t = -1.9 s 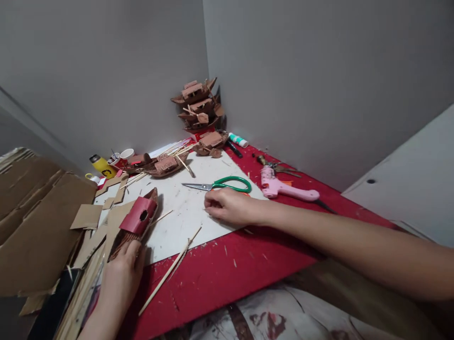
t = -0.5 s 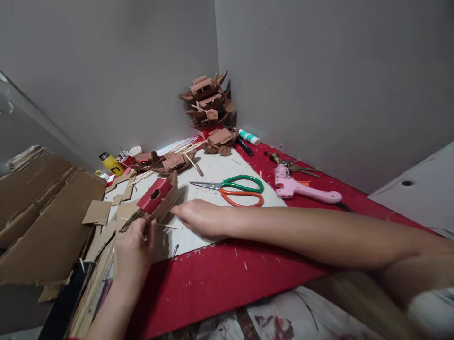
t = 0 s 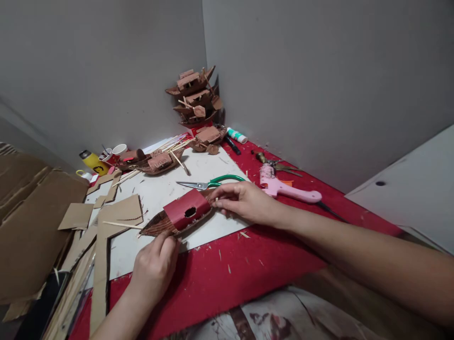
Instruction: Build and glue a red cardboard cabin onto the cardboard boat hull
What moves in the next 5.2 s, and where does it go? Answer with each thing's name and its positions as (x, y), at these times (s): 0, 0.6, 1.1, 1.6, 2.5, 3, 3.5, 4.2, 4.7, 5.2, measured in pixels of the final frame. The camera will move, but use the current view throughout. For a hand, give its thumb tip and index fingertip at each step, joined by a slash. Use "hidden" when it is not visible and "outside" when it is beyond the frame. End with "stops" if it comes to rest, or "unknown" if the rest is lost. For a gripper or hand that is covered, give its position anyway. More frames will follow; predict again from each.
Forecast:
left hand: (175, 242)/(175, 245) (183, 236)/(180, 235) (189, 221)/(187, 215) (183, 214)/(179, 213) (189, 220)/(188, 218) (188, 219)/(186, 218) (182, 213)/(177, 212) (169, 225)/(163, 223) (144, 216)/(140, 217) (170, 213)/(177, 210)
right hand: (214, 204)/(211, 204) (214, 204)/(211, 200) (216, 210)/(216, 213) (217, 212)/(201, 206) (210, 227)/(199, 224) (210, 227)/(197, 224) (208, 207)/(198, 200) (222, 242)/(224, 250) (226, 210)/(220, 212) (205, 216)/(197, 215)

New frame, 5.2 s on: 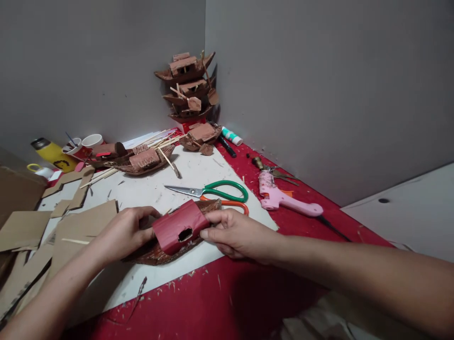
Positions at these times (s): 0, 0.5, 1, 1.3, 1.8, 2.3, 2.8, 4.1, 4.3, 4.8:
cardboard boat with red cabin: (179, 230) (183, 233) (184, 239) (188, 240) (182, 238) stops
small wooden stick piece: hidden hidden hidden hidden hidden hidden hidden (193, 285) (201, 293) (200, 289)
left hand: (155, 229)/(164, 224) (163, 228)/(171, 235) (165, 235)/(169, 240) (167, 240)/(167, 245) (162, 239)/(171, 234) (125, 222)/(155, 218) (196, 269)/(225, 251) (201, 289)/(189, 281) (209, 295)/(198, 288) (208, 294)/(196, 285)
right hand: (201, 236)/(191, 233) (210, 239)/(193, 246) (202, 251)/(187, 246) (199, 247)/(188, 255) (208, 247)/(195, 249) (225, 231)/(223, 238) (220, 285)/(221, 284) (240, 270)/(225, 266) (272, 224)/(258, 217) (284, 203)/(275, 185)

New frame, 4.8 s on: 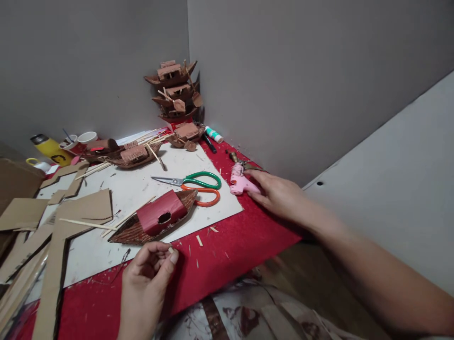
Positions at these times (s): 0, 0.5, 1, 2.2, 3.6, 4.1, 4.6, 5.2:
pink hot glue gun: (243, 183) (248, 207) (202, 227) (211, 223) (196, 216) (196, 218) (204, 219) (207, 219)
small wooden stick piece: (171, 250) (171, 250) (174, 256) (173, 256) (143, 234) stops
left hand: (176, 253)/(169, 249) (175, 253)/(169, 250) (175, 258)/(175, 257) (177, 257)/(175, 259) (145, 239)/(144, 234) stops
right hand: (248, 189)/(244, 175) (244, 221)/(220, 203) (193, 245)/(174, 223) (210, 204)/(204, 244) (191, 229)/(171, 216) (191, 229)/(172, 220) (200, 233)/(179, 222) (200, 231)/(180, 219)

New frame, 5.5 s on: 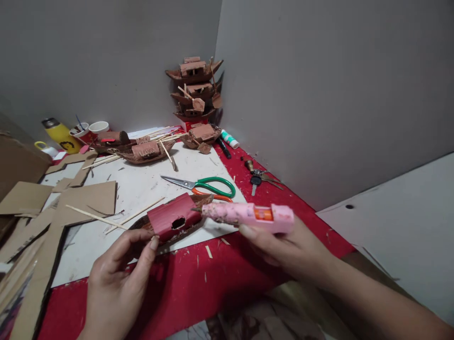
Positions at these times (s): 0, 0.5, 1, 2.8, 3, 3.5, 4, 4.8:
pink hot glue gun: (250, 215) (263, 198) (270, 198) (272, 201) (282, 200) (272, 203) (254, 234) (243, 204)
small wooden stick piece: (154, 239) (174, 223) stops
small wooden stick piece: (209, 251) (209, 251) (209, 251) (209, 251) (209, 251) (212, 249) (226, 263) (107, 220)
left hand: (155, 243)/(153, 238) (172, 231)/(177, 224) (178, 227)/(182, 219) (202, 256)/(205, 266) (211, 256)/(206, 257) (208, 256)/(211, 257) (234, 266)/(228, 273) (115, 223)/(107, 229)
right hand: (233, 226)/(211, 221) (251, 203)/(245, 219) (254, 206)/(245, 201) (255, 209)/(239, 193) (258, 206)/(248, 188) (253, 212)/(242, 200) (238, 260)/(210, 223) (225, 208)/(219, 199)

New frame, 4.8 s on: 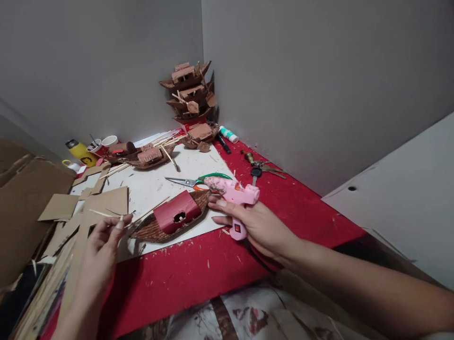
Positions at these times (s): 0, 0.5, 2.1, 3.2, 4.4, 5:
cardboard boat with red cabin: (176, 214) (185, 229) (178, 221) (176, 213) stops
pink hot glue gun: (233, 195) (206, 184) hidden (242, 232) (221, 252) (207, 251)
small wooden stick piece: (121, 218) (154, 267) (150, 207) (188, 258) (166, 234) (162, 236)
left hand: (127, 220)/(122, 226) (155, 270)/(157, 276) (153, 210)/(153, 214) (185, 262)/(179, 265) (164, 238)/(156, 235) (162, 241)/(156, 237)
right hand: (216, 200)/(213, 194) (192, 191)/(190, 185) unknown

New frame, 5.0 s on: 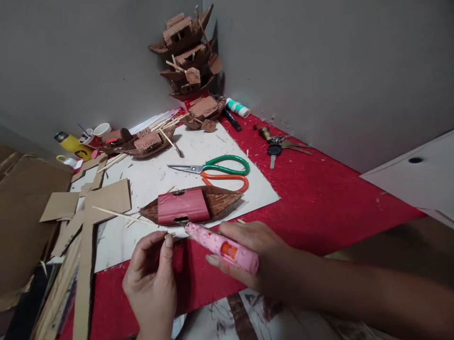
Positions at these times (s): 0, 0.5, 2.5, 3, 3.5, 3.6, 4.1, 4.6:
pink hot glue gun: (222, 247) (228, 246) (272, 211) (283, 192) (292, 175) (284, 164) (284, 174) (284, 174)
small wooden stick piece: (169, 236) (171, 237) (182, 219) stops
left hand: (169, 240)/(162, 236) (169, 241)/(164, 238) (180, 228)/(181, 222) (181, 228)/(180, 221) (181, 227)/(180, 222) stops
right hand: (208, 256)/(222, 253) (214, 254)/(224, 254) (246, 218)/(255, 226) unknown

